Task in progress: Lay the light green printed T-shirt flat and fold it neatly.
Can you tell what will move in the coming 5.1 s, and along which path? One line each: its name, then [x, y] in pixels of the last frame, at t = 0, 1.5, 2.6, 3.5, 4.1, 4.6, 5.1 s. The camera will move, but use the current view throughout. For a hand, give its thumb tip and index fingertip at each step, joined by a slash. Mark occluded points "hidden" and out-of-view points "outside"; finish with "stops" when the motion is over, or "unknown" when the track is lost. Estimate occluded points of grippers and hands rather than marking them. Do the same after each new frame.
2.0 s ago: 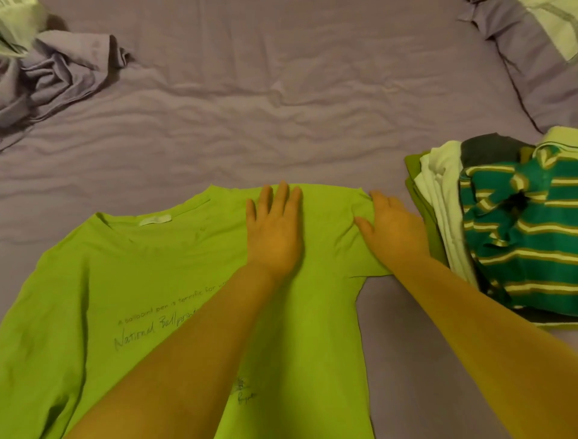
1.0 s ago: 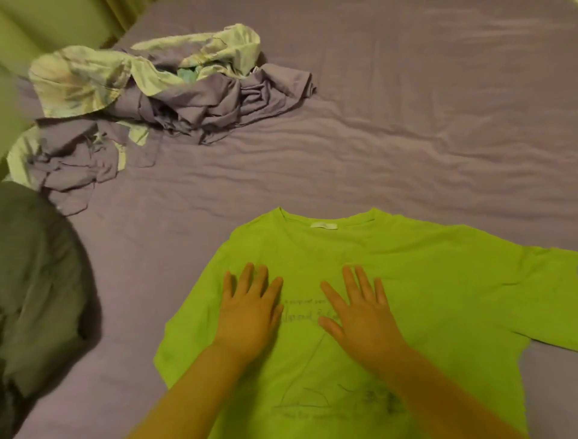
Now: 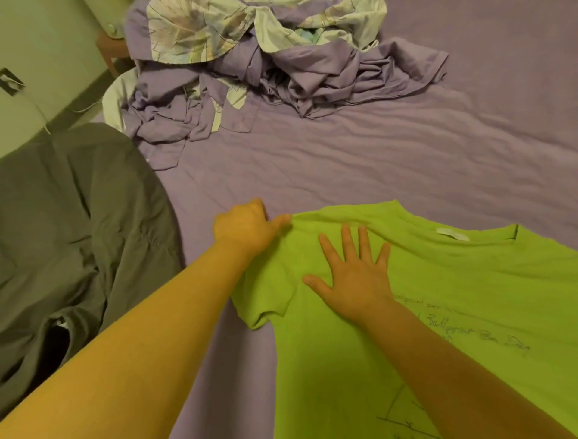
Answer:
light green printed T-shirt: [429, 362] [426, 393] outside outside outside outside outside
left hand: [288, 215]/[261, 216] [224, 256]/[222, 237] outside outside outside outside outside
right hand: [304, 272]/[322, 229] [286, 329]/[305, 300] outside outside outside outside outside

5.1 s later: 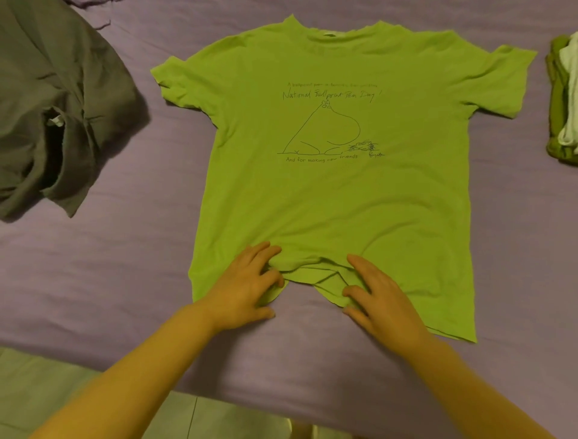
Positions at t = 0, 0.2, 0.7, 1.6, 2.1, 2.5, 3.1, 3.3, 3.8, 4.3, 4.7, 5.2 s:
light green printed T-shirt: [336, 168] [333, 170] [337, 177] [343, 179] [338, 177] [337, 174] [334, 178] [332, 176] [338, 181] [352, 184] [363, 182] [353, 180]
left hand: [271, 319]/[272, 289] [269, 288]/[266, 289] [281, 300]/[279, 291] [217, 285]/[214, 291] [174, 308]/[168, 303] [182, 307]/[183, 307] [287, 307]/[293, 289] [292, 303]/[289, 271] [395, 302]/[406, 283] [409, 295]/[399, 290] [449, 308]/[450, 276] [456, 320]/[473, 273]
right hand: [345, 307]/[348, 296] [357, 297]/[358, 297] [367, 308]/[373, 301] [298, 315]/[291, 298] [284, 305]/[288, 294] [286, 302]/[288, 292] [319, 303]/[310, 294] [397, 313]/[387, 300] [450, 337]/[453, 329] [504, 348]/[495, 337] [528, 351]/[500, 336] [484, 327]/[475, 297]

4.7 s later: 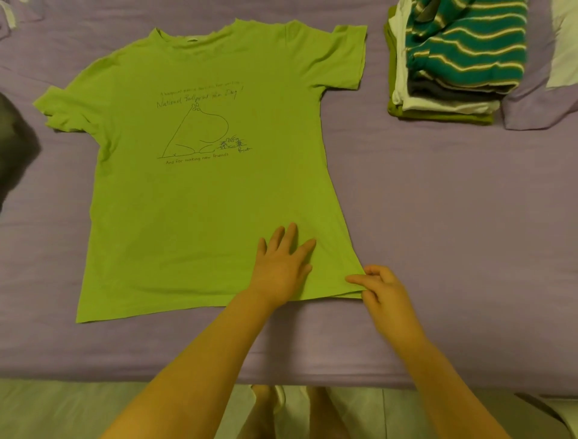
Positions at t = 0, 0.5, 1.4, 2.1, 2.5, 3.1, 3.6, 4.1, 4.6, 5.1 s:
light green printed T-shirt: [213, 170] [213, 169] [205, 140] [220, 90] [198, 110] [216, 129] [232, 149] [214, 143] [202, 127] [221, 133]
left hand: [308, 262]/[311, 236] [319, 271]/[328, 229] [304, 110]/[296, 81] [317, 42]/[308, 37] [271, 42]/[266, 44] [183, 88]/[175, 76] [83, 101]/[46, 76] [46, 100]/[33, 101] [75, 63]/[82, 48] [144, 98]/[137, 84]
right hand: [365, 283]/[351, 277] [343, 272]/[336, 249] [319, 104]/[337, 102] [337, 49]/[365, 26] [274, 58]/[274, 47] [199, 82]/[211, 70] [102, 115]/[109, 97] [101, 123]/[103, 90] [119, 109]/[146, 95] [147, 120]/[164, 104]

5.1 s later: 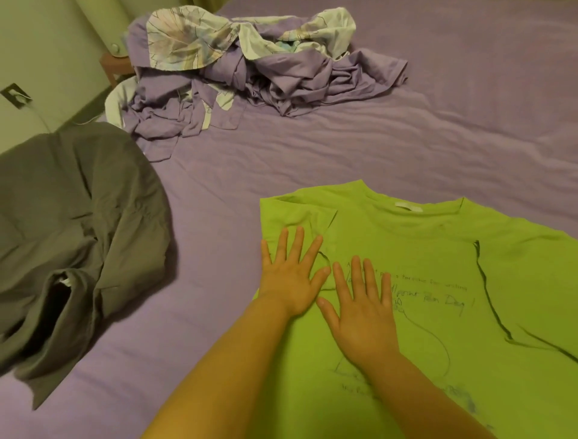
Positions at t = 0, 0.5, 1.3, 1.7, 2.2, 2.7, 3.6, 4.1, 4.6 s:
light green printed T-shirt: [411, 339] [409, 424] outside outside [423, 383] [417, 319] [407, 293] [413, 307] [407, 304]
left hand: [330, 266]/[318, 236] outside/[356, 423] outside outside [370, 390]/[349, 382] [332, 236]/[342, 225] [449, 270]/[433, 248] [418, 325]/[414, 287] [311, 219]/[296, 204]
right hand: [322, 294]/[341, 268] outside/[392, 410] outside outside [514, 419]/[516, 404] [530, 272]/[520, 271] [531, 257]/[519, 257] [443, 279]/[439, 262] [399, 285]/[407, 269]

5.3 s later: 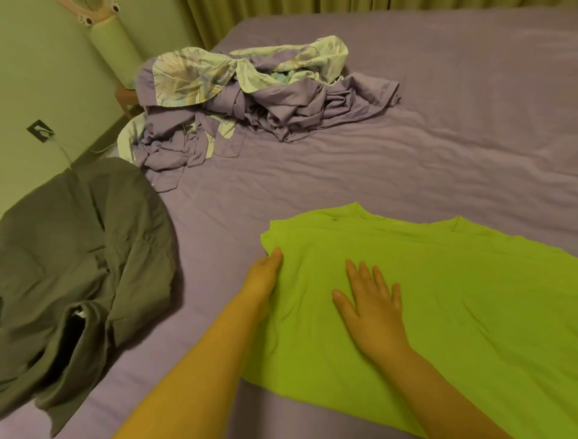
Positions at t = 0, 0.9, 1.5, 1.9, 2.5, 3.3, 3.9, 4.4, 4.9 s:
light green printed T-shirt: [411, 317] [498, 338] [511, 342] [530, 352] outside outside outside outside outside
left hand: [278, 248]/[284, 257] [543, 380]/[528, 347] outside [439, 404]/[431, 415] outside outside outside outside outside
right hand: [335, 292]/[347, 257] [562, 311]/outside outside outside outside unknown

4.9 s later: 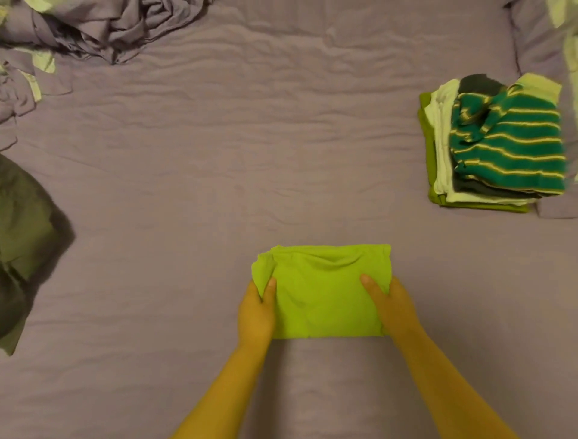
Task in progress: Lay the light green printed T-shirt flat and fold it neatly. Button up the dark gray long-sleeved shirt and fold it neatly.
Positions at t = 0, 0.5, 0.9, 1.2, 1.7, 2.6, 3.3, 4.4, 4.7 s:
light green printed T-shirt: [325, 291] [524, 144] [522, 121] [507, 131] [502, 131] [520, 132] [520, 132] hidden hidden
left hand: [271, 280]/[264, 271] [462, 112]/[447, 107] [485, 101]/[454, 77] [500, 137]/[486, 123] [495, 141]/[493, 119] [420, 409]/[386, 348] unknown
right hand: [363, 276]/[369, 275] outside [572, 114]/outside [522, 124]/[521, 107] [503, 131]/[509, 111] [484, 360]/[459, 327] outside outside outside

